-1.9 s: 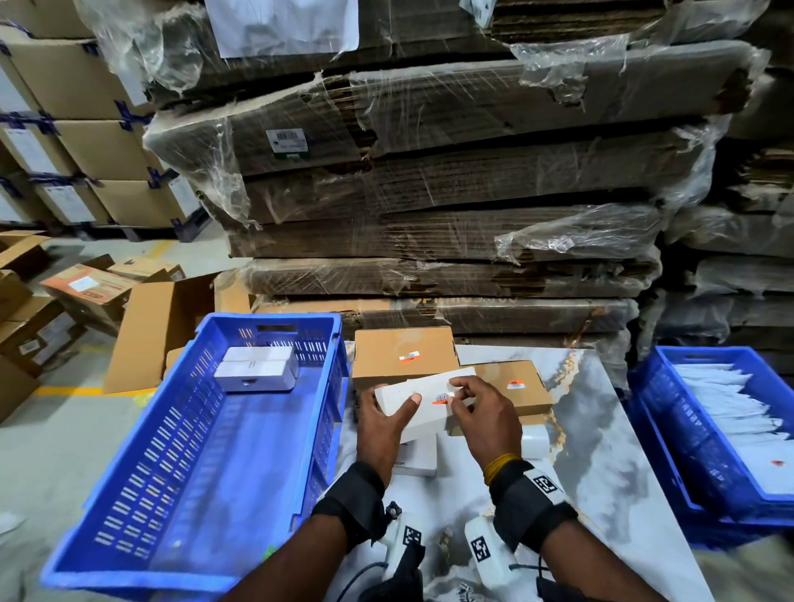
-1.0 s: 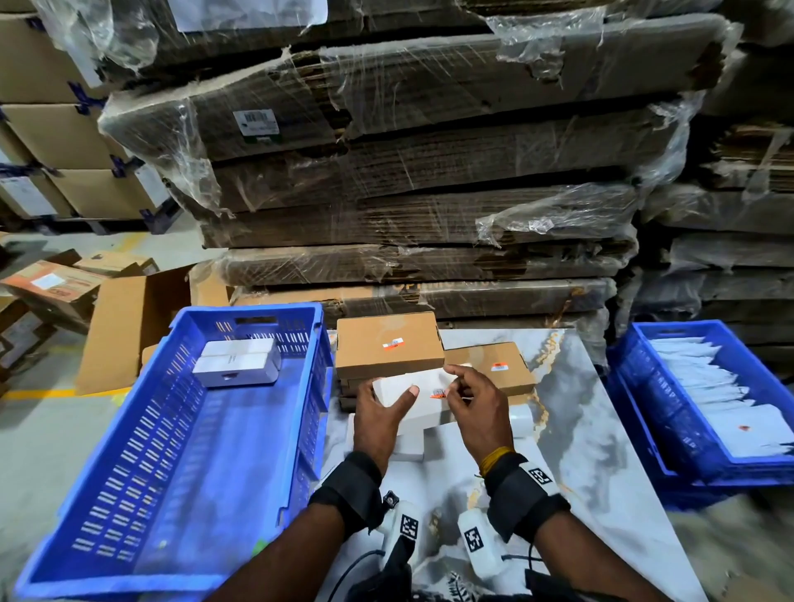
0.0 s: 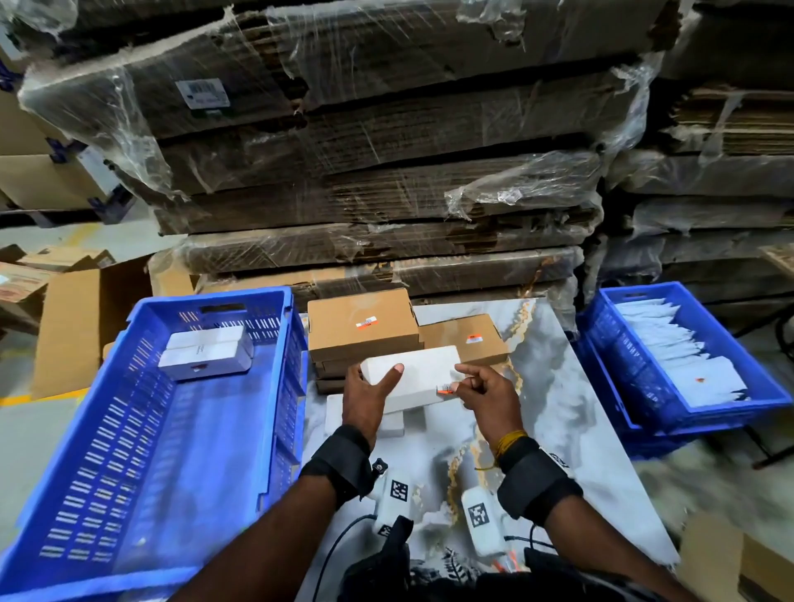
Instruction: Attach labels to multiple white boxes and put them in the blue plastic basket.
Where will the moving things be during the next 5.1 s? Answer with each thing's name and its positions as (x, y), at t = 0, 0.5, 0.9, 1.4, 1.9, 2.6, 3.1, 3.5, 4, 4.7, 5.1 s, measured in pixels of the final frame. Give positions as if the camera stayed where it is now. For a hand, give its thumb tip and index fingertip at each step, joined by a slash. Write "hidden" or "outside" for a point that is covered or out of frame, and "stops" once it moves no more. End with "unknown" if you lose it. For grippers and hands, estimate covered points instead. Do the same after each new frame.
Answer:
white rectangular box: (413, 377) (414, 441) (429, 468) (437, 471) (450, 471) (445, 485) (430, 488) (446, 492) stops
roll of labels with trailing backing strip: (493, 389) (493, 389) (493, 389) (493, 389) (493, 389) (493, 389) (489, 385) (492, 381) (493, 364) (522, 360) (527, 365)
orange and white sticker: (448, 390) (490, 516) (506, 551) (514, 557) (514, 557) (514, 557) (514, 557) (514, 557) hidden hidden hidden
orange and white barcode label: hidden hidden hidden hidden hidden hidden hidden hidden (478, 340) (512, 335) (513, 333)
left hand: (401, 367)/(378, 364) (403, 422)/(380, 421) (418, 448)/(397, 449) (427, 448)/(408, 442) (442, 446)/(416, 439) (436, 466)/(414, 463) (408, 472)/(383, 464) (431, 417)/(422, 431) (469, 359)/(466, 353) (497, 339)/(473, 291) (502, 339)/(497, 311)
right hand: (454, 386)/(456, 370) (510, 519)/(492, 500) (521, 555)/(508, 531) (531, 559)/(533, 546) (538, 572)/(539, 556) (524, 474)/(533, 478) (486, 381)/(495, 384) (486, 377)/(500, 388) (491, 375)/(488, 347) (504, 341)/(502, 319) (507, 337)/(506, 319)

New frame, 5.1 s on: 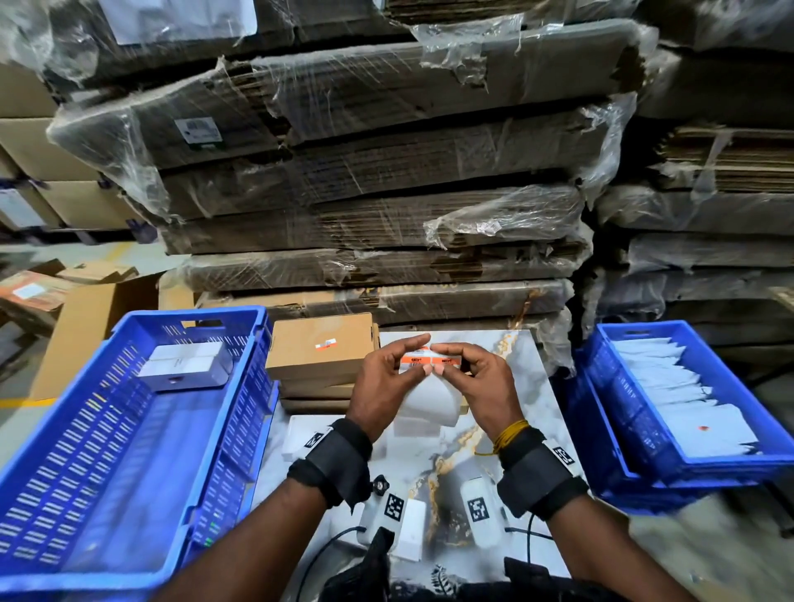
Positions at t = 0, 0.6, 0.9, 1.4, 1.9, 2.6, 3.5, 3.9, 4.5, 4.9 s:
roll of labels with trailing backing strip: (428, 392) (432, 402) (429, 407) (431, 419) (422, 425) (421, 428) (416, 434) (418, 437) (417, 448) (418, 447)
orange and white barcode label: (442, 361) (446, 370) (445, 373) (442, 381) (434, 388) (431, 396) (429, 401) (426, 404) (426, 419) (427, 415)
left hand: (429, 367)/(428, 338) (436, 376)/(436, 362) (436, 379)/(435, 374) (434, 384)/(430, 391) (423, 374)/(425, 378) (416, 386)/(428, 365) (416, 394)/(424, 373) (421, 393)/(421, 371) (422, 410)/(425, 385) (422, 403)/(423, 379)
right hand: (436, 365)/(436, 346) (439, 372)/(438, 360) (440, 374)/(439, 363) (437, 385)/(436, 375) (439, 397)/(435, 385) (432, 403)/(428, 386) (432, 406)/(431, 400) (429, 409)/(429, 404) (430, 423)/(431, 419) (430, 422)/(434, 418)

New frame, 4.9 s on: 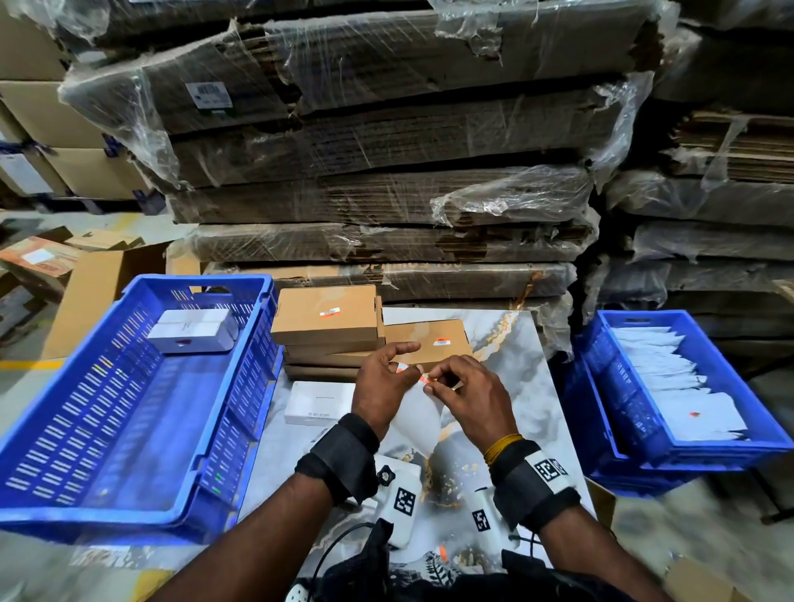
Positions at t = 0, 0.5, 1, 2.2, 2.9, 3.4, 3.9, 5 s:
roll of labels with trailing backing strip: (416, 405) (423, 386) (421, 386) (421, 377) (420, 380) (424, 381) (438, 380) (468, 400)
orange and white barcode label: (426, 379) (437, 363) (434, 360) (426, 356) (425, 357) (430, 357) (459, 355) (507, 360)
left hand: (421, 367)/(423, 344) (421, 375)/(424, 339) (420, 372)/(412, 329) (423, 352)/(405, 296) (420, 351)/(414, 307) (422, 353)/(417, 303) (433, 364)/(441, 336) (459, 392)/(464, 380)
right hand: (429, 385)/(433, 381) (437, 383)/(439, 353) (434, 376)/(434, 357) (432, 360)/(428, 359) (428, 358)/(424, 361) (436, 356)/(429, 357) (462, 354)/(458, 357) (516, 361)/(514, 359)

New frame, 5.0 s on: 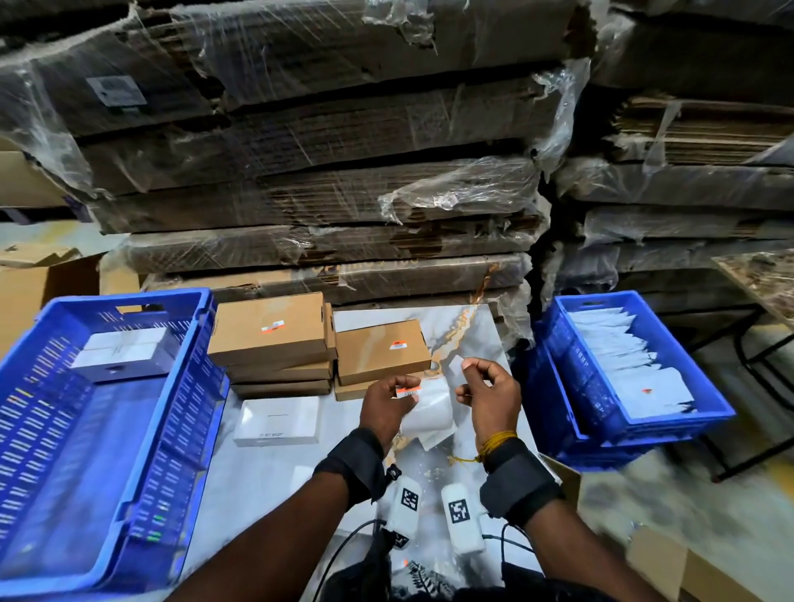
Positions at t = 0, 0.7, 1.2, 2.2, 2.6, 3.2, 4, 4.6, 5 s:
white rectangular box: (335, 499) (335, 499) (335, 499) (335, 499) (335, 499) (335, 499) (342, 504) (340, 505) (323, 443)
roll of labels with trailing backing strip: (426, 405) (372, 404) (366, 409) stops
orange and white barcode label: (457, 366) (375, 415) (311, 438) (328, 481) (333, 482) (334, 482) (336, 486) (340, 490) (322, 435)
left hand: (412, 401)/(416, 388) (358, 399)/(364, 418) (313, 426)/(315, 444) (321, 484)/(319, 488) (322, 482)/(322, 488) (329, 478)/(322, 487) (329, 483)/(318, 486) (310, 489)/(298, 481) (285, 436)/(269, 419)
right hand: (466, 366)/(464, 364) (384, 410)/(382, 411) (313, 452)/(314, 453) (334, 482)/(339, 490) (346, 481)/(353, 493) (336, 483)/(350, 486) (345, 481)/(367, 479) (349, 511)/(375, 482) (334, 448)/(352, 422)

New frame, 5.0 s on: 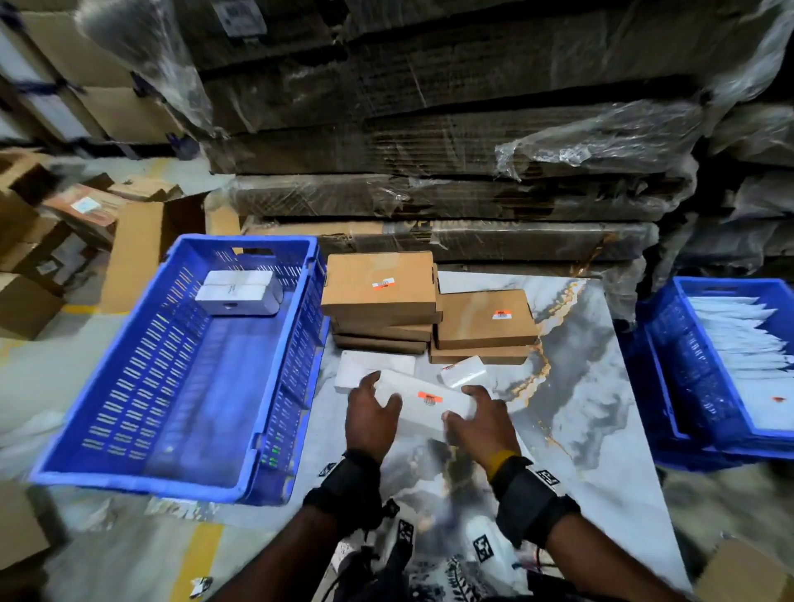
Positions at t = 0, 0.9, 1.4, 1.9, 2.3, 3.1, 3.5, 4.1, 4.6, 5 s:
white rectangular box: (423, 405) (214, 314) (228, 320) stops
orange and white barcode label: (429, 398) (210, 318) hidden hidden hidden hidden hidden hidden hidden hidden
left hand: (394, 394)/(377, 374) (179, 326)/(182, 311) (198, 324)/(194, 323) (210, 320)/(201, 319) (214, 317)/(202, 319) (224, 301)/(226, 297) (303, 280)/(310, 277) (350, 284)/(331, 263) (321, 332)/(323, 331) (344, 384)/(344, 376)
right hand: (444, 414)/(459, 391) (238, 315)/(251, 295) (252, 318)/(258, 308) (254, 313)/(259, 298) (247, 315)/(261, 295) (252, 297)/(252, 290) (327, 290)/(319, 279) (418, 296)/(426, 276) (429, 337)/(434, 335) (389, 394)/(403, 365)

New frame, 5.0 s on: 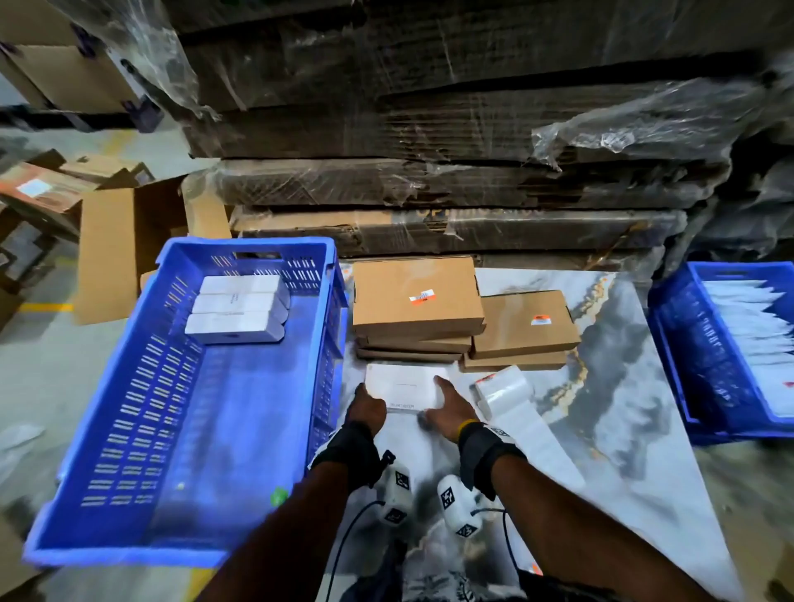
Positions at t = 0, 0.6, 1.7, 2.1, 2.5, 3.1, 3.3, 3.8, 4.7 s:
white box with round logo: (406, 387) (419, 380) (436, 394) (439, 392) (446, 400) (449, 402) (448, 402) (447, 403) (467, 406)
left hand: (375, 404)/(372, 393) (387, 392)/(378, 376) (425, 395)/(404, 375) (431, 401)/(411, 389) (434, 406)/(423, 403) (438, 408)/(428, 405) (439, 409)/(427, 404) (439, 408)/(426, 403) (461, 409)/(446, 400)
right hand: (426, 414)/(436, 378) (455, 397)/(453, 359) (495, 389)/(484, 381) (499, 412)/(492, 386) (502, 412)/(501, 392) (507, 416)/(505, 401) (506, 417)/(503, 407) (500, 411)/(499, 397) (538, 419)/(528, 395)

